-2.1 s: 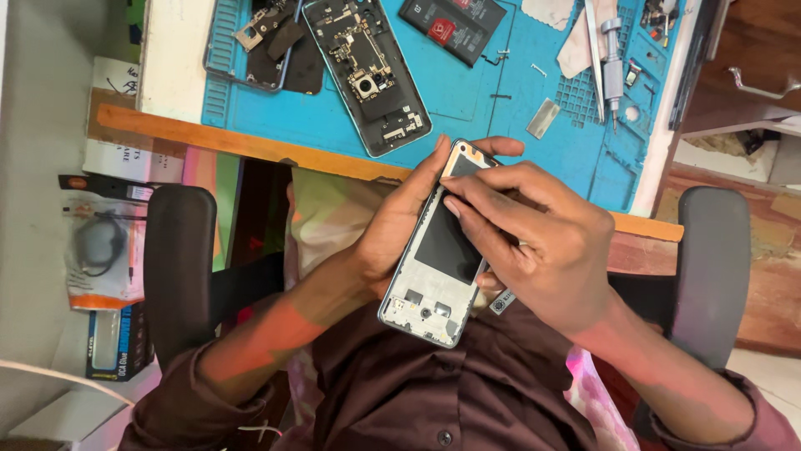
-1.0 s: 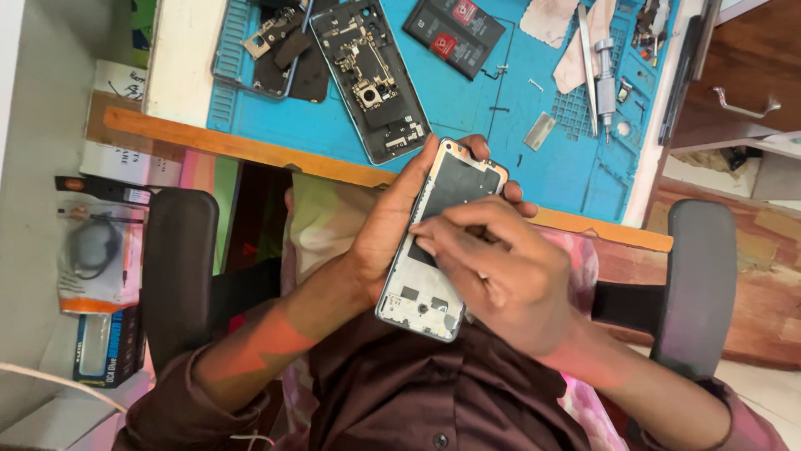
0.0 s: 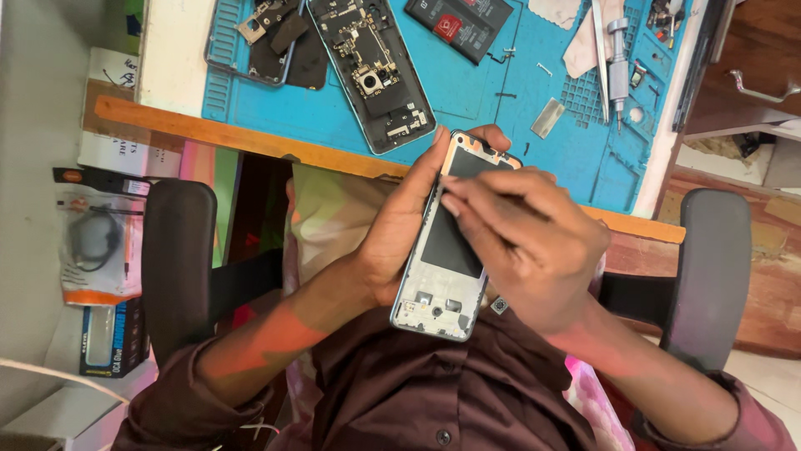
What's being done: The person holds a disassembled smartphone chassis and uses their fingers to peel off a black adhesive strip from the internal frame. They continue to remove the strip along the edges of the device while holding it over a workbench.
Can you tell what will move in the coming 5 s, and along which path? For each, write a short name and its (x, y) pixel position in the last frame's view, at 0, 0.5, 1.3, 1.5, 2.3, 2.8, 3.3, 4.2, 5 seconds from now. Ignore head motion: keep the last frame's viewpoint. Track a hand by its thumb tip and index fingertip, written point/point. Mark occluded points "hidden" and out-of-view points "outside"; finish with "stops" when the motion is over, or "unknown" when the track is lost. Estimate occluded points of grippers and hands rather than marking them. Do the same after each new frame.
silver phone chassis with black panel: (453, 236) (457, 233) (452, 235) (454, 233) (451, 234) (445, 237) (444, 241) (438, 220) (447, 234)
left hand: (435, 132)/(498, 155) (432, 132)/(487, 161) (429, 118)/(495, 141) (425, 126)/(490, 142) (426, 128)/(486, 151) (426, 131)/(470, 166) (426, 132)/(473, 164) (414, 109)/(454, 152) (421, 122)/(476, 162)
right hand: (455, 203)/(458, 181) (459, 205)/(462, 178) (450, 220)/(447, 197) (457, 206)/(458, 180) (447, 210)/(453, 186) (436, 237)/(434, 213) (435, 235)/(437, 213) (423, 269)/(420, 248) (444, 227)/(447, 200)

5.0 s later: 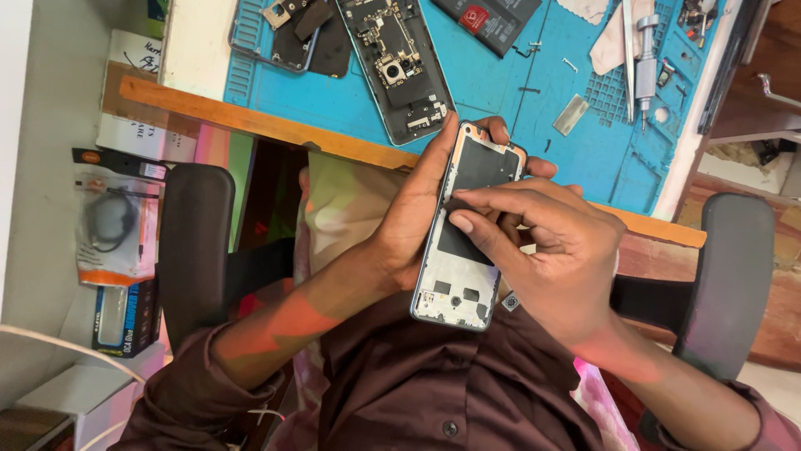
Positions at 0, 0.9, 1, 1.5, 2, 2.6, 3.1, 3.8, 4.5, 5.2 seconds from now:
silver phone chassis with black panel: (467, 227) (453, 215) (455, 213) (465, 219) (460, 218) (462, 217) (461, 216) (459, 219) (455, 211) (452, 215)
small black adhesive strip piece: (456, 205) (453, 203) (453, 203) (451, 202) (448, 206) (443, 212) (442, 211) (431, 225) (427, 232) hidden
left hand: (445, 111)/(501, 154) (429, 101)/(475, 136) (426, 95)/(474, 133) (434, 105)/(496, 141) (427, 103)/(489, 128) (430, 103)/(493, 134) (429, 104)/(489, 137) (428, 103)/(481, 140) (420, 101)/(472, 130) (423, 101)/(473, 141)
right hand: (464, 220)/(469, 193) (433, 265)/(430, 245) (442, 253)/(443, 231) (463, 225)/(463, 190) (452, 250)/(444, 222) (456, 230)/(459, 198) (455, 231)/(459, 200) (443, 241)/(439, 213) (437, 243)/(438, 217) (425, 282)/(417, 256)

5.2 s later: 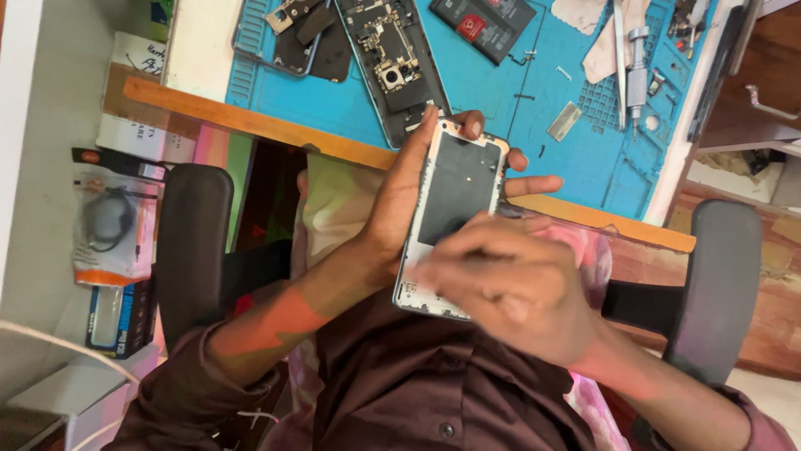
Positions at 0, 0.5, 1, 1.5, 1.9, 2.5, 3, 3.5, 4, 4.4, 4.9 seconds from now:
silver phone chassis with black panel: (452, 219) (464, 203) (497, 189) (491, 188) (491, 189) (487, 196) (479, 183) (483, 179) stops
small black adhesive strip piece: hidden hidden (490, 183) (476, 176) (477, 173) (458, 205) hidden hidden hidden hidden (471, 179)
left hand: (425, 108)/(473, 148) (416, 117)/(482, 104) (453, 141)/(511, 164) (453, 140)/(510, 164) (455, 140)/(522, 165) (455, 147)/(499, 167) (445, 127)/(531, 144) (446, 123)/(524, 133) (452, 124)/(519, 147) (446, 131)/(526, 140) (454, 133)/(503, 167)
right hand: (426, 285)/(418, 259) (450, 267)/(456, 257) (501, 203)/(511, 169) (488, 195)/(494, 164) (489, 193)/(493, 162) (463, 217)/(466, 190) (450, 237)/(447, 212) (442, 250)/(439, 229) (466, 224)/(459, 203) (447, 254)/(440, 237) (480, 197)/(481, 167)

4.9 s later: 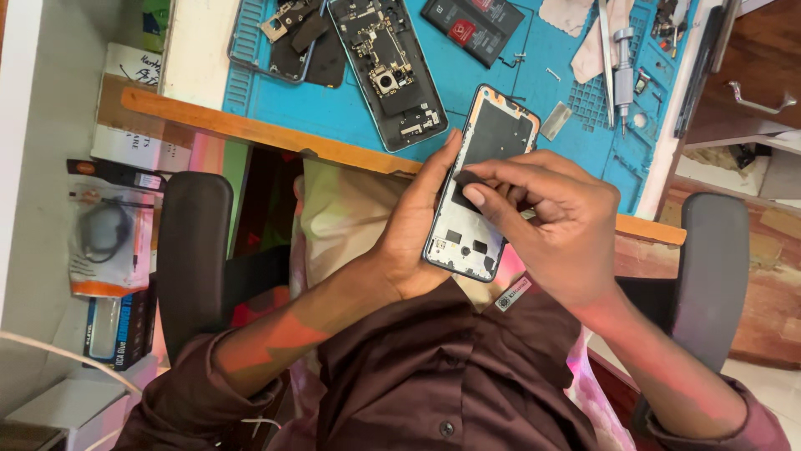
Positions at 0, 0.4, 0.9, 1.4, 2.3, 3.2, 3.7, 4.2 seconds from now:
silver phone chassis with black panel: (481, 183) (481, 181) (481, 182) (470, 186) (485, 193) (453, 196) (448, 213) (499, 163)
left hand: (449, 135)/(497, 167) (448, 137)/(495, 166) (443, 141)/(488, 157) (434, 131)/(521, 154) (449, 140)/(541, 168) (403, 99)/(537, 174) (428, 122)/(516, 204) (520, 230)/(446, 15)
right hand: (475, 197)/(475, 167) (473, 196)/(474, 167) (467, 203)/(468, 173) (438, 263)/(425, 246) (455, 274)/(449, 250) (601, 152)/(626, 117) (540, 167)/(526, 166) (603, 130)/(588, 147)

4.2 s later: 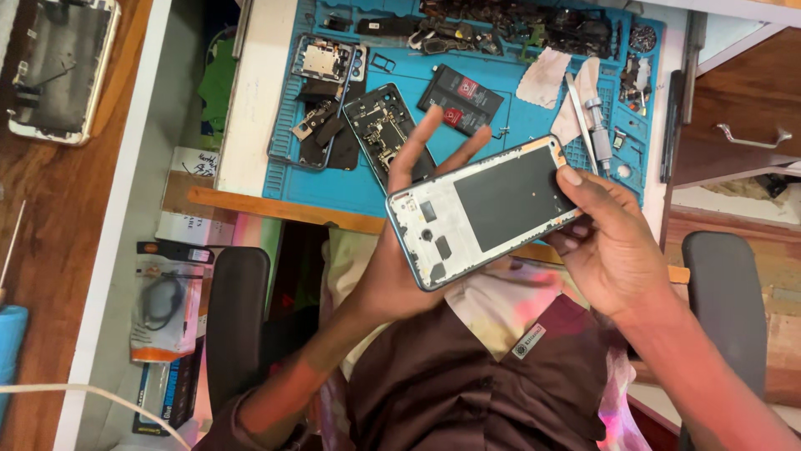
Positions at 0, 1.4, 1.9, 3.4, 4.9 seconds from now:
silver phone chassis with black panel: (484, 212) (509, 239) (508, 244) (509, 256) (508, 245)
small black adhesive strip piece: hidden (479, 213) (468, 231) hidden (510, 204)
left hand: (499, 263)/(423, 115) (522, 279)/(494, 185) (528, 288)/(499, 197) (514, 304)/(511, 208) (522, 291)/(480, 151)
right hand: (573, 178)/(564, 192) (490, 233)/(492, 206) (479, 248)/(480, 224) (485, 244)/(483, 221) (515, 218)/(516, 174)

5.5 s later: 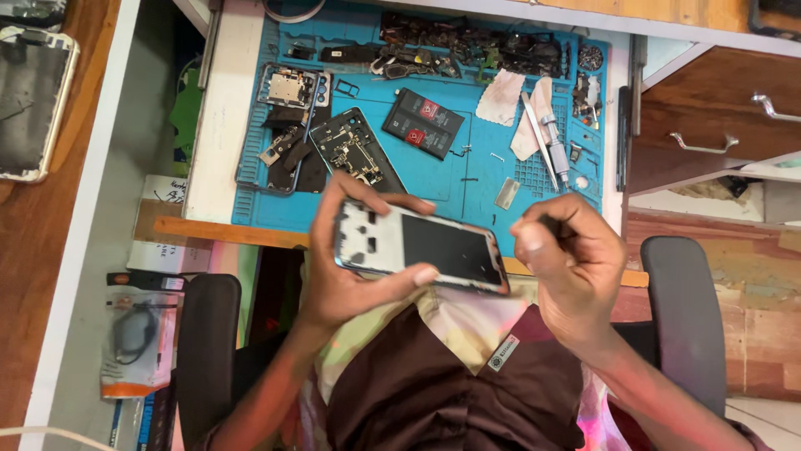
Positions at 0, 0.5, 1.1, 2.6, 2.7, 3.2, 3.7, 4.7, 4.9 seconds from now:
silver phone chassis with black panel: (421, 248) (482, 269) (479, 270) (478, 276) (461, 275) (453, 285) (463, 285) stops
small black adhesive strip piece: (548, 227) (496, 233) (437, 239) hidden hidden hidden (435, 250) (437, 246) hidden
left hand: (433, 274)/(385, 207) (483, 316)/(447, 187) (486, 319)/(467, 203) (467, 334)/(477, 238) (470, 332)/(471, 243) (465, 346)/(463, 260) (476, 340)/(463, 259) (483, 333)/(460, 251) (481, 335)/(461, 254)
right hand: (523, 230)/(527, 228) (465, 246)/(461, 224) (451, 255)/(452, 230) (442, 308)/(425, 288) (440, 300)/(424, 282) (439, 319)/(416, 308) (443, 266)/(443, 233) (444, 260)/(447, 232) (439, 273)/(435, 247)

